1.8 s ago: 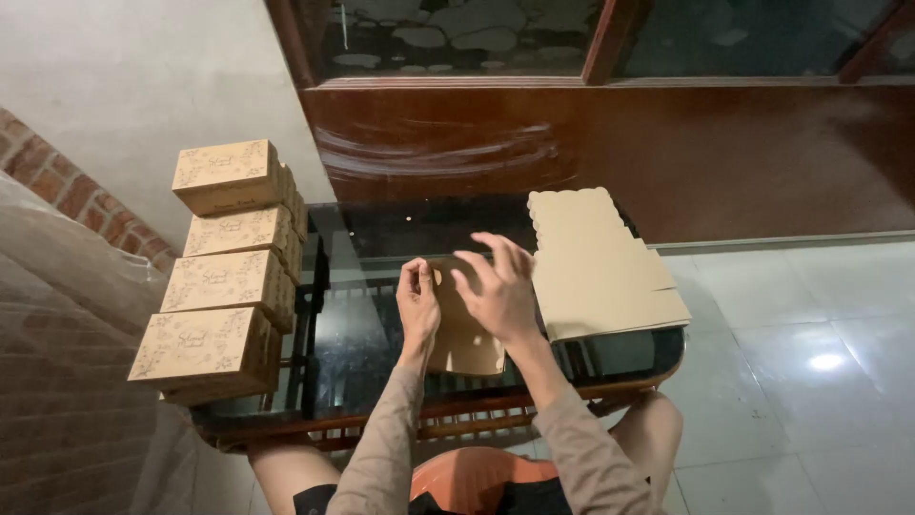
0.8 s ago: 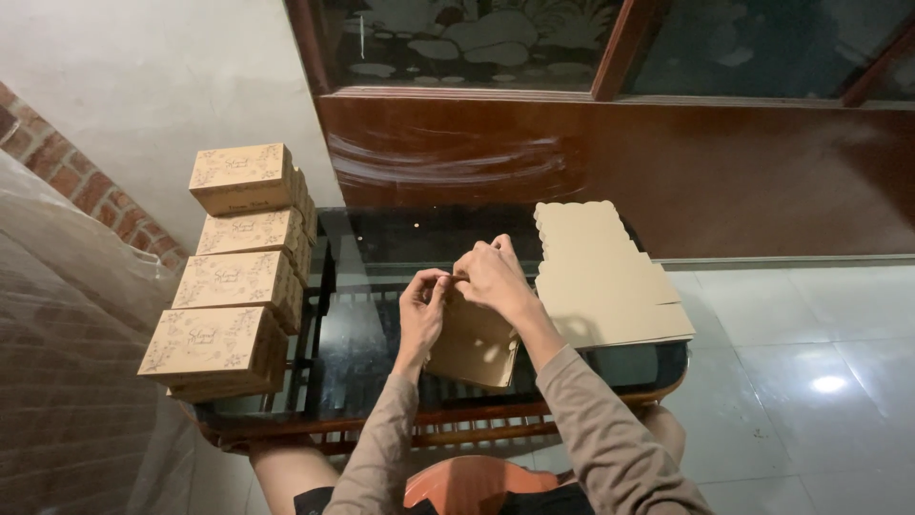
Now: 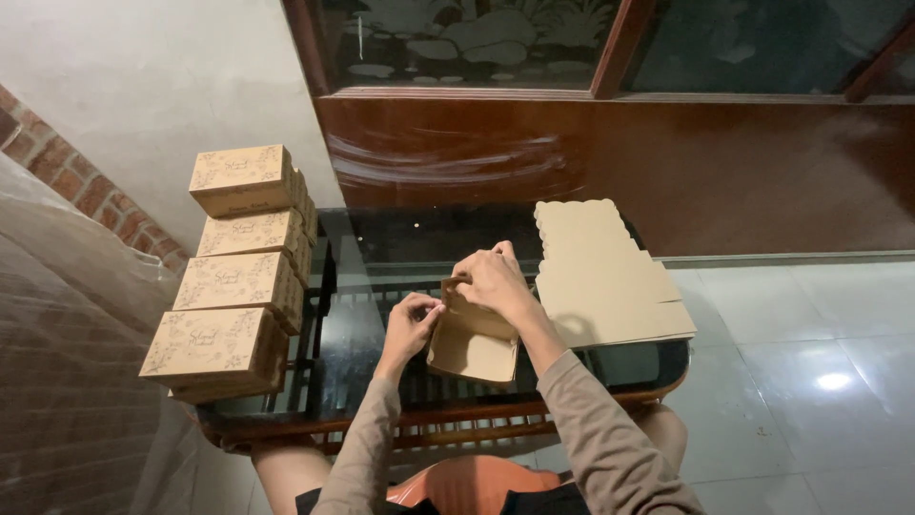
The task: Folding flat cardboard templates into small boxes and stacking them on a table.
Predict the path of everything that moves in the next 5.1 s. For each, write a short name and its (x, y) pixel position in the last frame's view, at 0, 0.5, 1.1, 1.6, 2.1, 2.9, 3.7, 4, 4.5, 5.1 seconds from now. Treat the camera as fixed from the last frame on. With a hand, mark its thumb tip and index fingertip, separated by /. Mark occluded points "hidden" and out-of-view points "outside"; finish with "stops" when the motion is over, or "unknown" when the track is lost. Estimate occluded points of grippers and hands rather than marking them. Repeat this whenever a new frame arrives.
left hand: (444, 311)/(443, 305) (472, 310)/(452, 274) (434, 294)/(461, 275) (453, 300)/(469, 291) (442, 296)/(455, 278) (503, 299)/(506, 297) (476, 304)/(478, 300) (459, 304)/(463, 299) (456, 315)/(465, 306) (448, 309)/(452, 305)
right hand: (459, 288)/(458, 291) (456, 291)/(456, 289) (533, 300)/(514, 280) (539, 302)/(521, 293) (525, 295)/(522, 288) (532, 304)/(532, 298) (526, 310)/(522, 308) (517, 309)/(520, 295) (486, 307)/(487, 308) (522, 310)/(521, 310)

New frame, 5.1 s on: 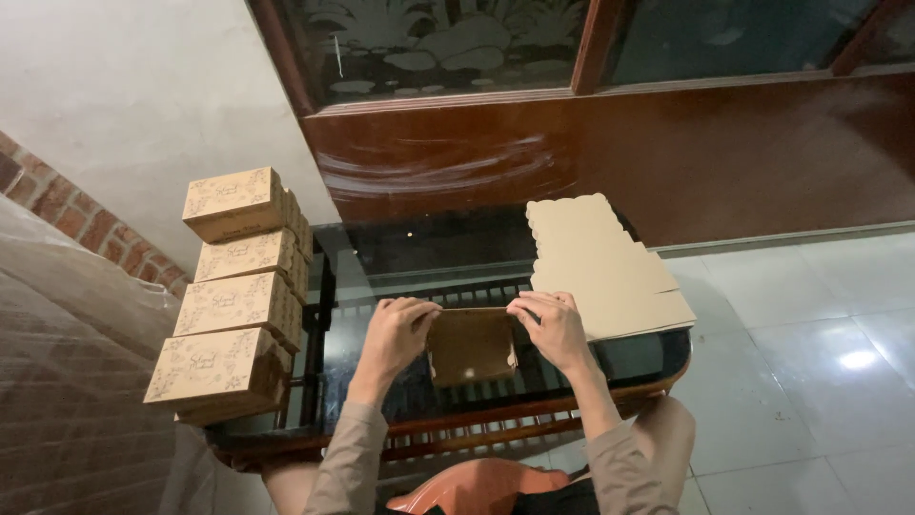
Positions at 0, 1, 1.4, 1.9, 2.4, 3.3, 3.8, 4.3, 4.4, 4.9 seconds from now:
left hand: (435, 315)/(440, 311) (440, 318)/(447, 303) (441, 315)/(427, 292) (510, 326)/(502, 339) (523, 305)/(518, 315) (496, 313)/(493, 311) (508, 314)/(501, 309) (509, 317)/(496, 300) stops
right hand: (509, 310)/(509, 310) (528, 321)/(512, 283) (521, 316)/(514, 286) (518, 314)/(519, 297) (519, 314)/(510, 305) (523, 307)/(515, 301) (520, 311)/(513, 303) stops

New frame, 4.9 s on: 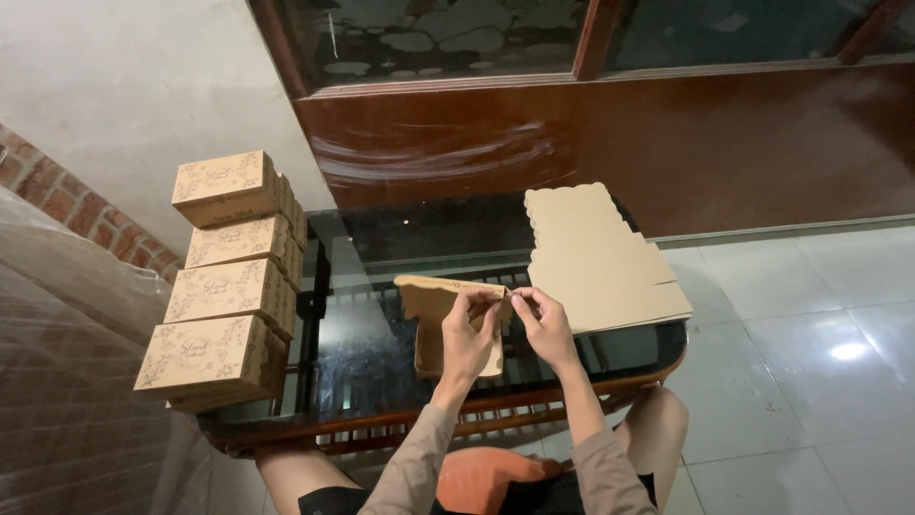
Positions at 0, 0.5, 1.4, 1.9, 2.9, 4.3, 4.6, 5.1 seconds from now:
left hand: (501, 306)/(495, 293) (497, 308)/(487, 291) (501, 305)/(494, 288) (500, 305)/(495, 289) (497, 302)/(486, 290) (422, 326)/(418, 328) (427, 322)/(424, 318) (423, 326)/(418, 308)
right hand: (514, 298)/(506, 297) (508, 297)/(501, 298) (505, 299)/(501, 296) (505, 298)/(503, 295) (504, 300)/(502, 295) (521, 304)/(522, 298) (517, 308)/(518, 292) (511, 328)/(524, 298)

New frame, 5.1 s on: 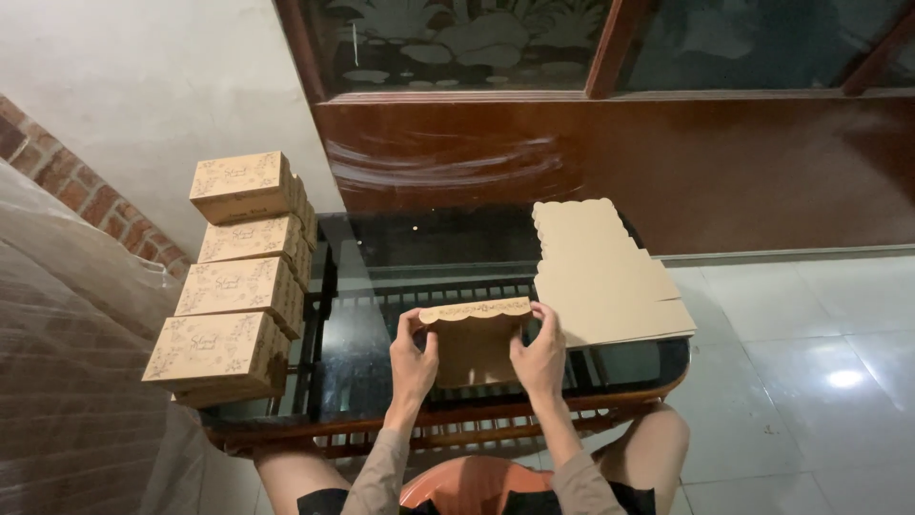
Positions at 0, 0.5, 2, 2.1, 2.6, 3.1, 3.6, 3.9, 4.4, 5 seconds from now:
small brown cardboard box with scalloped lid: (475, 342) (475, 343) (490, 334) (492, 336) (494, 331) (495, 329) (503, 321) (501, 322) (499, 336) (502, 335)
left hand: (433, 331)/(428, 312) (434, 327)/(439, 314) (437, 311)/(446, 303) (445, 318)/(452, 298) (450, 316)/(462, 312) (456, 319)/(464, 311) (455, 321)/(460, 306) (450, 319)/(448, 315) (449, 318)/(450, 306) (450, 317)/(454, 307)
right hand: (519, 336)/(533, 308) (414, 333)/(434, 331) (463, 325)/(464, 324) (463, 325)/(463, 323) (463, 327)/(483, 321) (463, 317)/(466, 321) (463, 319)/(467, 319) (452, 317)/(459, 320) stops

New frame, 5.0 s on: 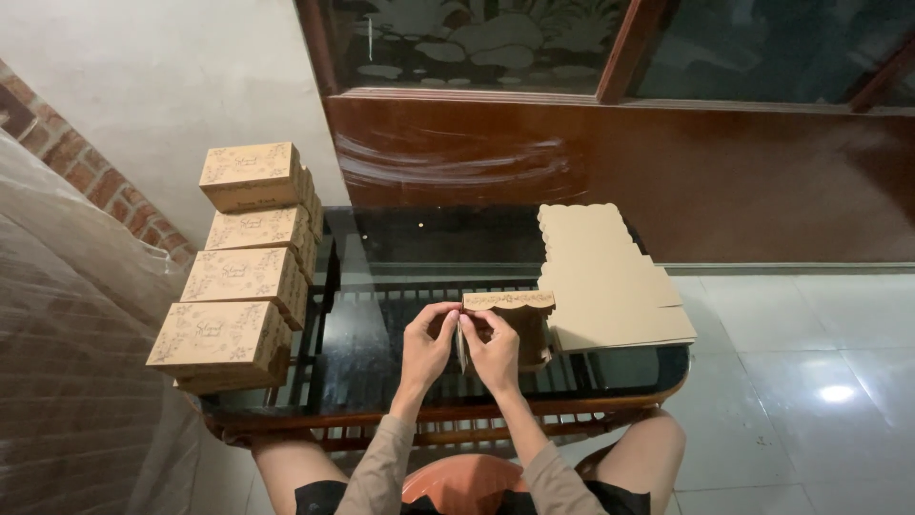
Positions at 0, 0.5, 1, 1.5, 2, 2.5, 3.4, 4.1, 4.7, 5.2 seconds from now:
left hand: (457, 312)/(461, 302) (461, 308)/(464, 299) (454, 306)/(463, 301) (458, 312)/(459, 309) (457, 312)/(457, 310) (456, 312)/(459, 311) (466, 320)/(460, 308) (459, 325)/(465, 292) (448, 329)/(464, 294) (456, 334)/(469, 295)
right hand: (457, 317)/(460, 314) (463, 315)/(461, 315) (465, 312)/(462, 316) (468, 312)/(463, 318) (463, 314)/(460, 320) (460, 315)/(460, 319) (466, 316)/(463, 317) (471, 317)/(476, 329) (462, 324)/(461, 317) (462, 320)/(462, 320)

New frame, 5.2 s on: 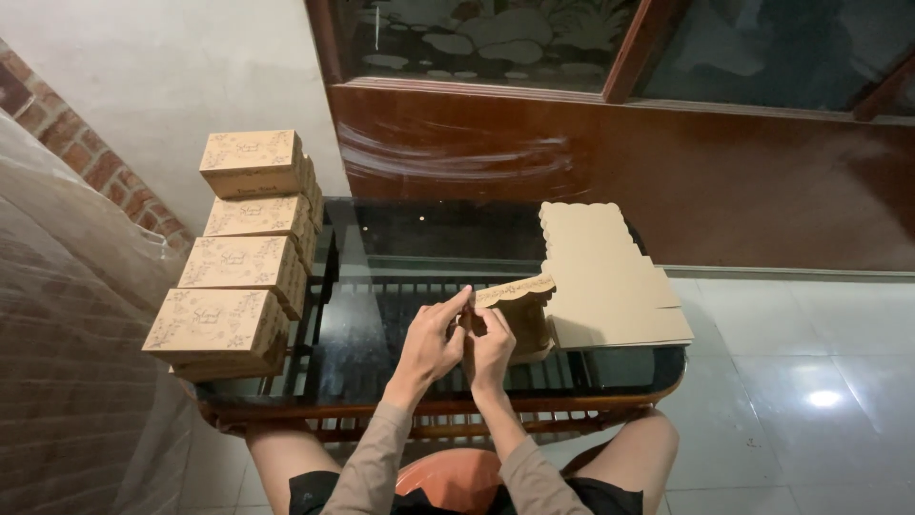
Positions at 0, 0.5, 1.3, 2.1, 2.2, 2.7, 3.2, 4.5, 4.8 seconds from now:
left hand: (456, 328)/(471, 289) (461, 334)/(469, 280) (458, 322)/(479, 295) (463, 375)/(472, 329) (461, 374)/(471, 329) (459, 370)/(472, 326) (464, 373)/(472, 330) (466, 368)/(474, 332) (471, 367)/(482, 326)
right hand: (463, 314)/(463, 315) (498, 323)/(506, 336) (549, 326)/(534, 301) (547, 364)/(528, 318) (546, 365)/(529, 320) (543, 363)/(530, 321) (546, 366)/(532, 325) (539, 366)/(530, 319) (537, 359)/(535, 313)

